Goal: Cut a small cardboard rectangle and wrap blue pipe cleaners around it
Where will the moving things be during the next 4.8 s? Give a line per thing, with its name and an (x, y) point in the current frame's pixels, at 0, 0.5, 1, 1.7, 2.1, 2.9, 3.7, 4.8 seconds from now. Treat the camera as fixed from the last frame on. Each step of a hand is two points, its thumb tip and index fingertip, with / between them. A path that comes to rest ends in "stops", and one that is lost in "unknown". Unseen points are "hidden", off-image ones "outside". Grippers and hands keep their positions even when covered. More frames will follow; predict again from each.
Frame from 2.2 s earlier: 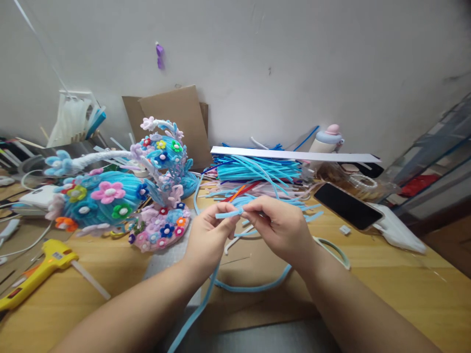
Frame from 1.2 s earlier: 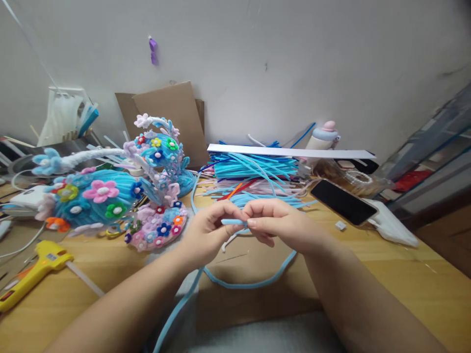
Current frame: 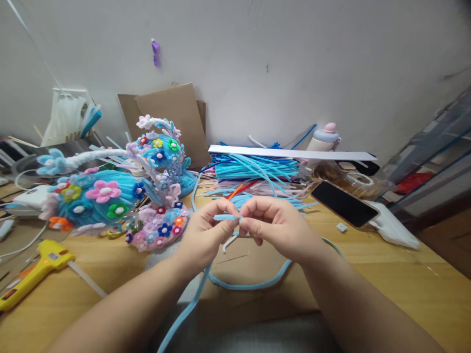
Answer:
long light blue joined pipe cleaner: (233, 218) (232, 213) (231, 213) (209, 224) (191, 253) (206, 236) (233, 202) (230, 212)
small brown cardboard rectangle: (238, 272) (238, 272) (238, 272) (238, 272) (238, 272) (244, 259) (250, 226) (249, 234)
left hand: (239, 219)/(236, 219) (236, 216)/(232, 215) (239, 211)/(235, 215) (207, 227)/(202, 232) (185, 261)/(181, 267) (212, 237)/(208, 235) (233, 201)/(222, 206) (235, 210)/(229, 216)
right hand: (238, 222)/(240, 223) (237, 213)/(242, 219) (246, 216)/(238, 217) (246, 273)/(240, 258) (249, 327)/(239, 268) (250, 250)/(257, 254) (261, 195)/(263, 196) (254, 218)/(258, 203)

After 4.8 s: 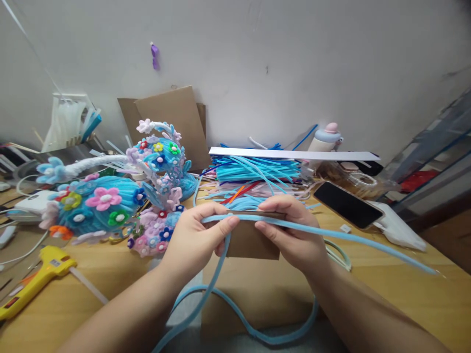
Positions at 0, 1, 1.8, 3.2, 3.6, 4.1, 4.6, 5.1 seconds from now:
long light blue joined pipe cleaner: (233, 218) (231, 220) (235, 214) (233, 212) (231, 209) (232, 209) (226, 208) (217, 201)
small brown cardboard rectangle: (252, 238) (252, 241) (256, 240) (254, 234) (253, 229) (254, 230) (247, 228) (239, 215)
left hand: (238, 216)/(232, 222) (239, 219)/(233, 226) (236, 215)/(232, 221) (233, 214)/(229, 222) (230, 209)/(228, 218) (233, 212)/(228, 219) (227, 211)/(222, 217) (219, 204)/(215, 210)
right hand: (257, 224)/(261, 209) (255, 227)/(252, 215) (254, 219)/(252, 219) (265, 204)/(263, 208) (267, 202)/(265, 206) (267, 202)/(266, 208) (263, 207)/(257, 206) (220, 250)/(206, 256)

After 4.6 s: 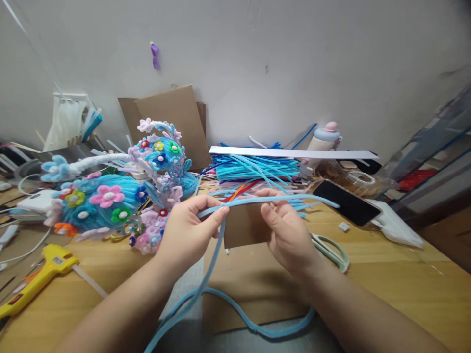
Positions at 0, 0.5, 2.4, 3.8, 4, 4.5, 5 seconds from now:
long light blue joined pipe cleaner: (227, 205) (218, 199) (242, 238) (220, 204) (219, 201) (218, 197) (226, 209)
small brown cardboard rectangle: (247, 226) (240, 214) (261, 282) (227, 218) (233, 216) (230, 213) (241, 211)
left hand: (227, 208)/(223, 214) (220, 202)/(216, 207) (245, 243)/(238, 250) (217, 208)/(213, 215) (215, 204)/(211, 213) (214, 201)/(212, 209) (220, 215)/(224, 221)
right hand: (263, 204)/(257, 203) (220, 246)/(207, 252) (249, 234)/(254, 242) (254, 230)/(260, 254) (241, 242)/(243, 268) (235, 223)/(227, 229) (228, 225)/(227, 238)

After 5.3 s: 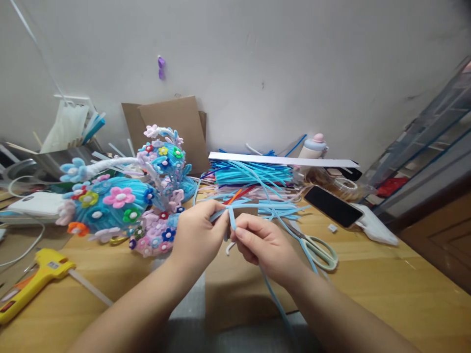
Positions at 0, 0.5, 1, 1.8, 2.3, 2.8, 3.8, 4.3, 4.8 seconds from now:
long light blue joined pipe cleaner: (230, 208) (230, 207) (222, 199) (224, 199) (226, 200) (223, 203) (243, 228) stops
small brown cardboard rectangle: (245, 214) (248, 218) (240, 208) (244, 211) (246, 212) (246, 214) (256, 252) (257, 244) (257, 244)
left hand: (225, 212)/(228, 219) (228, 204)/(226, 211) (219, 198)/(217, 204) (226, 197)/(225, 200) (227, 201)/(224, 203) (227, 204)/(223, 212) (249, 231)/(245, 239) (247, 231)/(243, 239) (246, 231)/(247, 231)
right hand: (236, 228)/(237, 240) (236, 235)/(234, 246) (229, 232)/(228, 245) (231, 233)/(227, 245) (231, 234)/(224, 243) (229, 236)/(232, 256) (255, 228)/(251, 229) stops

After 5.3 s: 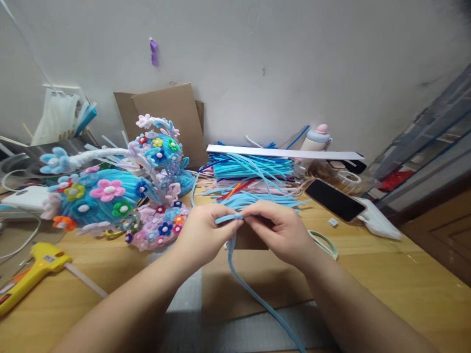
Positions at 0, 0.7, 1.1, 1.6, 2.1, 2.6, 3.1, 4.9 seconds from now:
long light blue joined pipe cleaner: (238, 217) (207, 192) (205, 194) (205, 196) (244, 241) (249, 239) (244, 230) (242, 249)
small brown cardboard rectangle: (251, 236) (226, 194) (227, 192) (231, 197) (260, 271) (252, 260) (248, 248) (267, 288)
left hand: (240, 221)/(242, 228) (210, 189)/(207, 192) (207, 186)/(198, 197) (209, 187)/(199, 198) (249, 249)/(248, 251) (244, 245)/(238, 253) (240, 237)/(236, 243) (245, 244)/(233, 244)
right hand: (250, 219)/(241, 219) (231, 234)/(233, 240) (229, 229)/(225, 243) (224, 236)/(224, 249) unknown

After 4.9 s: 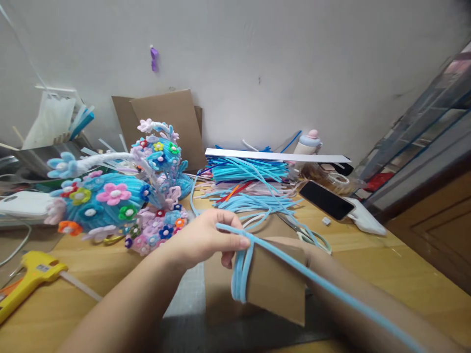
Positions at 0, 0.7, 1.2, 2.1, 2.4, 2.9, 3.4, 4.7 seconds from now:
long light blue joined pipe cleaner: (247, 247) (246, 237) (233, 205) (246, 254) (244, 257) (242, 253) (231, 206) (251, 263)
small brown cardboard rectangle: (274, 280) (250, 257) (249, 209) (269, 289) (253, 284) (247, 278) (247, 216) (268, 293)
left hand: (251, 241)/(240, 242) (244, 237)/(238, 241) (234, 202)/(225, 209) (247, 252)/(235, 247) (245, 259)/(236, 256) (242, 252)/(235, 255) (231, 204)/(221, 210) (254, 257)/(244, 252)
right hand: (249, 258)/(253, 270) (255, 236)/(262, 249) (253, 229)/(249, 235) (246, 262)/(253, 268) (257, 245)/(266, 251) (258, 253)/(266, 256) (253, 234)/(246, 231) unknown

